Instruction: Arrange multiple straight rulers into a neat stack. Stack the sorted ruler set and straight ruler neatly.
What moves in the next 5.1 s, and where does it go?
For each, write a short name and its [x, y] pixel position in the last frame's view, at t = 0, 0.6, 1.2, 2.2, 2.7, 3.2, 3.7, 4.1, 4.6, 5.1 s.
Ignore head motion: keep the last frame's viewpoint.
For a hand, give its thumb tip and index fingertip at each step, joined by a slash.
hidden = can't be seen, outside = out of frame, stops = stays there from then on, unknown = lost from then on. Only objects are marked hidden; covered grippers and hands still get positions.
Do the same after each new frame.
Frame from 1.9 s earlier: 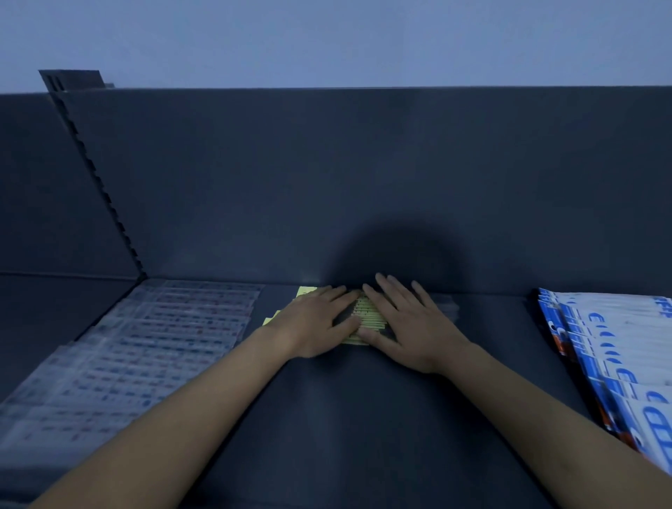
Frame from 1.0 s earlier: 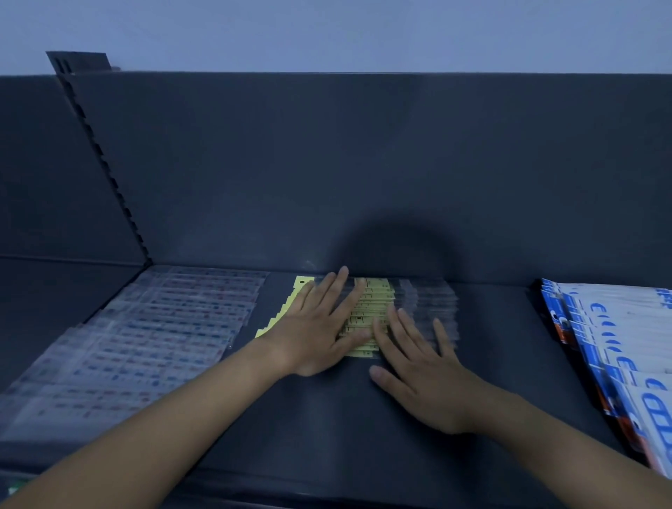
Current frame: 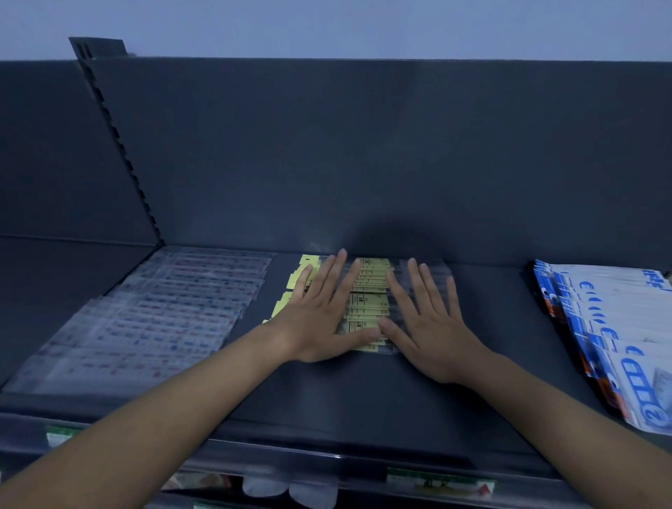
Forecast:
blue and white ruler set packets: [615, 336] [615, 336] [615, 336] [615, 336] [615, 336] [615, 336] [615, 336] [663, 351] [618, 330] [604, 324]
left hand: [378, 333]/[357, 258] [376, 316]/[354, 267] [365, 312]/[352, 268] [361, 311]/[348, 267] [362, 325]/[354, 277] [359, 333]/[358, 290] [460, 336]/[437, 252] outside/[627, 288] [656, 364]/[580, 262] [652, 336]/[575, 274]
right hand: [382, 319]/[392, 267] [376, 319]/[390, 276] [380, 320]/[392, 271] [386, 334]/[388, 280] [386, 324]/[393, 278] [390, 339]/[398, 291] [485, 349]/[509, 271] outside outside/[643, 260] outside/[612, 271]

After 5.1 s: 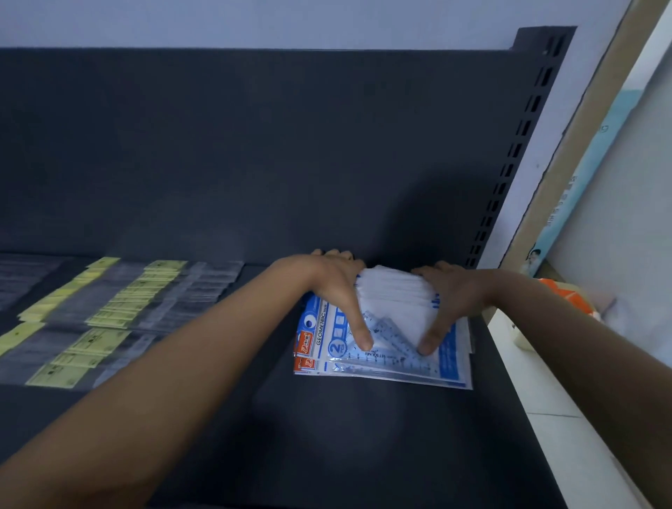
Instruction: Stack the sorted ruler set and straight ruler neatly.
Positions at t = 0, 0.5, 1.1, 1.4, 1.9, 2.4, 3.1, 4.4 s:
blue and white ruler set packets: [386, 327] [386, 333] [386, 353] [387, 359] [372, 370] [382, 368] [385, 339] [384, 324]
left hand: [370, 346]/[367, 276] [364, 358]/[371, 285] [361, 398]/[368, 296] [364, 410]/[362, 309] [328, 455]/[339, 340] [323, 425]/[340, 350] [328, 410]/[350, 328] [378, 301]/[359, 266]
right hand: [423, 354]/[407, 271] [416, 357]/[404, 293] [418, 384]/[407, 327] [421, 389]/[419, 345] [416, 396]/[414, 354] [446, 428]/[427, 337] [442, 425]/[426, 345] [404, 293]/[409, 264]

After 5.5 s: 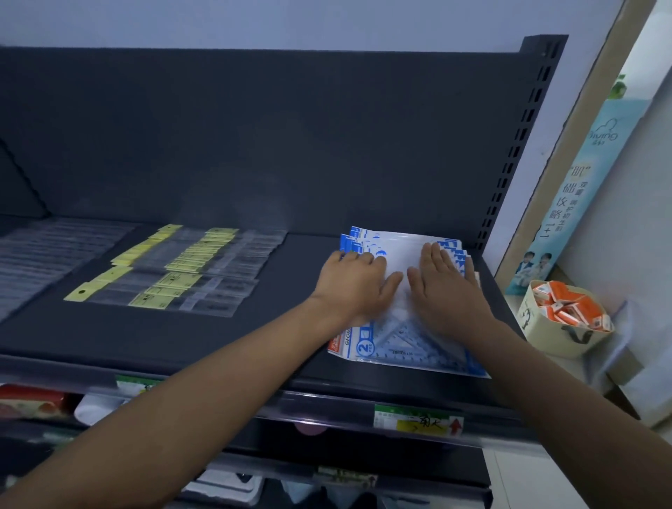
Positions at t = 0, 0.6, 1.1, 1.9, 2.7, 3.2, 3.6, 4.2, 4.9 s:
clear straight rulers with yellow labels: [187, 267] [185, 265] [170, 264] [180, 258] [217, 255] [198, 258] [183, 272] stops
blue and white ruler set packets: [405, 302] [425, 287] stops
left hand: [397, 271]/[377, 267] [158, 296]/[170, 265] [109, 312]/[149, 279] [128, 296]/[137, 272] [190, 223]/[205, 221] [165, 279]/[200, 236] [148, 279]/[167, 263] [152, 286]/[156, 264] [144, 281]/[153, 267]
right hand: [411, 268]/[428, 243] [193, 304]/[218, 277] [151, 323]/[188, 289] [178, 312]/[190, 280] [236, 228]/[247, 236] [179, 265]/[222, 247] [184, 291]/[210, 264] [178, 294]/[195, 268] [170, 295]/[192, 272]

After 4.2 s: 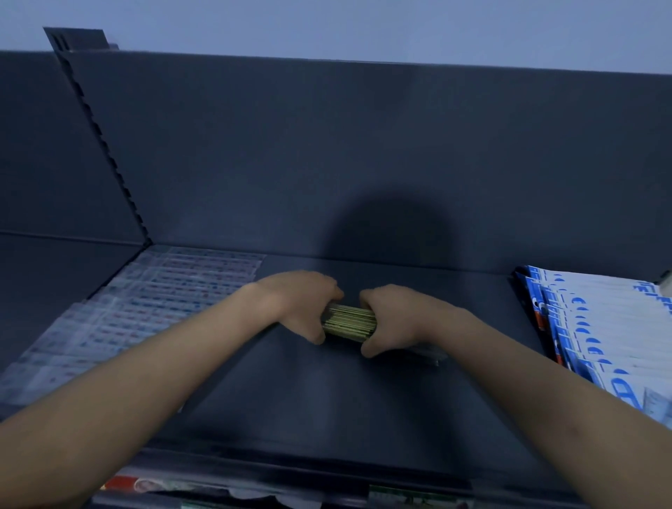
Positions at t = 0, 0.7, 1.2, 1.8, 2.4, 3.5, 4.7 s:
clear straight rulers with yellow labels: [349, 322] [345, 324] [351, 317] [365, 274] [365, 283] [366, 300] [362, 319]
left hand: [320, 340]/[325, 315] [312, 335]/[316, 317] [330, 335]/[324, 315] [355, 282]/[349, 270] [346, 298]/[354, 262] [354, 294]/[349, 255] [344, 315]/[326, 270]
right hand: [360, 353]/[368, 319] [354, 355]/[364, 324] [350, 347]/[357, 318] [364, 288]/[375, 269] [365, 294]/[372, 272] [370, 297]/[387, 259] [374, 318]/[407, 281]

